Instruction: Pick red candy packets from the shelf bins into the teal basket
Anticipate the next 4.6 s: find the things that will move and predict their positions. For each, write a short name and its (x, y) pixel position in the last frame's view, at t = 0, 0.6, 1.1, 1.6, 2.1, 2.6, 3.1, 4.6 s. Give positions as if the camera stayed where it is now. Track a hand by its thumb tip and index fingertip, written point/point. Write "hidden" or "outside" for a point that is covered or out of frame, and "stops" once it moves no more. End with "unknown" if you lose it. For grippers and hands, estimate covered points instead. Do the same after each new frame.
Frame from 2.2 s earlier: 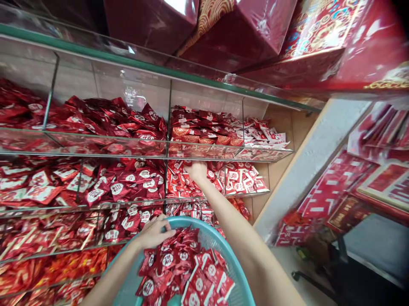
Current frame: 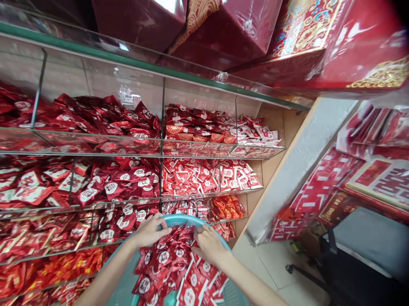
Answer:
teal plastic basket: (175, 275) (176, 271) (177, 268) (177, 269) (176, 270) (177, 278) (175, 279) (170, 268)
red candy packet with white edges: hidden hidden hidden hidden (200, 182) (218, 241) (225, 252) (222, 264)
right hand: (194, 247)/(196, 242) (196, 223)/(198, 223) unknown

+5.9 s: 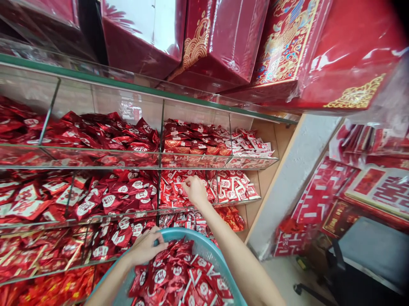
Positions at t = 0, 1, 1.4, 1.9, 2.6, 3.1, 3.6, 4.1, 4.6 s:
teal plastic basket: (173, 282) (173, 290) (172, 297) outside (173, 298) (173, 297) (173, 294) (169, 287) (170, 288)
red candy packet with white edges: (187, 183) (207, 187) (204, 219) (202, 268) (203, 259) (206, 261) stops
right hand: (185, 183)/(184, 184) (205, 186)/(204, 187) (210, 237)/(206, 232) (210, 273)/(208, 279) (211, 262)/(210, 268) (219, 263)/(219, 267) (180, 207)/(179, 205) (164, 171)/(167, 168) unknown

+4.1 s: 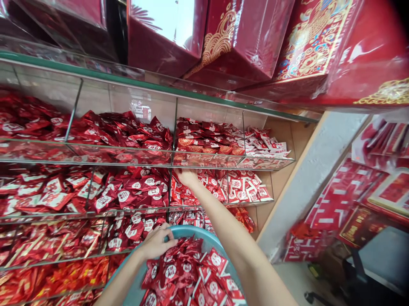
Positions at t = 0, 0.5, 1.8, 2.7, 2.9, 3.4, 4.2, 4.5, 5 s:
teal plastic basket: (179, 281) (180, 282) (184, 298) (184, 296) (183, 293) (179, 282) (180, 273) stops
red candy packet with white edges: hidden hidden (232, 263) (230, 276) (228, 274) stops

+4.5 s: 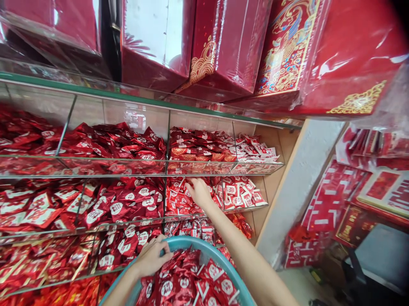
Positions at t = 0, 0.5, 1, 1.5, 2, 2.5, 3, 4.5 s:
teal plastic basket: (180, 287) (179, 288) (178, 292) outside outside outside (180, 305) (179, 299)
red candy packet with white edges: hidden hidden (199, 185) (202, 221) (214, 292) (210, 290) (205, 288) (205, 288)
right hand: (188, 184)/(187, 181) (189, 184)/(186, 184) (200, 184)/(198, 184) (213, 221)/(211, 224) (211, 274)/(211, 280) (207, 269)/(204, 280) (194, 241)/(194, 247) (179, 175)/(173, 172)

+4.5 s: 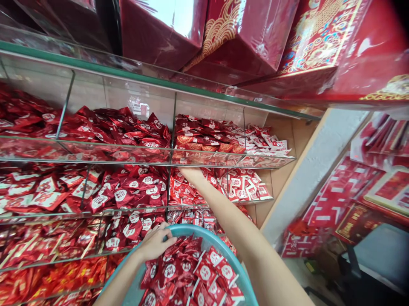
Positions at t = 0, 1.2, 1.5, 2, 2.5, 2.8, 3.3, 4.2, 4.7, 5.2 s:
teal plastic basket: (180, 281) (182, 299) (180, 296) (178, 292) (177, 286) (174, 285) (173, 289) (173, 301) stops
red candy packet with white edges: hidden (213, 263) (210, 266) (206, 270) (206, 269) (203, 268) (200, 267) stops
red candy packet with white edges: hidden hidden hidden hidden hidden hidden (194, 183) (217, 256) (220, 274) (218, 287)
left hand: (176, 238)/(171, 243) (177, 240)/(172, 243) (176, 240)/(171, 243) (177, 241)/(171, 244) (176, 235)/(173, 226) (170, 229)/(170, 225) (167, 228)/(167, 227) stops
right hand: (182, 165)/(176, 162) (221, 256)/(221, 264) (220, 259)/(218, 267) (220, 261)/(217, 266) (214, 204)/(210, 204) (200, 183)/(198, 177) (197, 178)/(194, 179) (225, 247)/(221, 252) (226, 262)/(227, 274) (223, 273)/(222, 283)

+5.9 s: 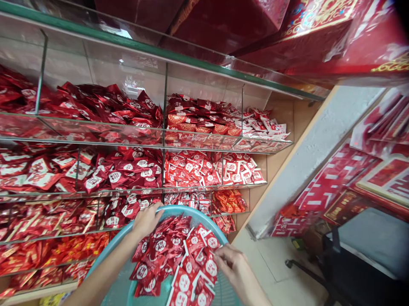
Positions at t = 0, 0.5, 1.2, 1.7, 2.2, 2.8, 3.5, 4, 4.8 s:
teal plastic basket: (167, 269) (167, 265) (167, 261) (167, 256) (167, 256) (167, 266) (167, 271) (166, 267) (165, 263)
red candy packet with white edges: (211, 267) (210, 287) hidden hidden hidden (211, 287) stops
red candy packet with white edges: hidden hidden hidden hidden hidden (198, 192) (207, 258) (205, 258) (204, 258)
right hand: (216, 256)/(215, 267) (217, 274)/(213, 280) (203, 223)/(204, 226) (175, 165)/(175, 163) (179, 157)/(179, 160) (211, 197)/(207, 198) (214, 246)/(212, 255) (212, 246)/(210, 252) (210, 245)/(207, 247)

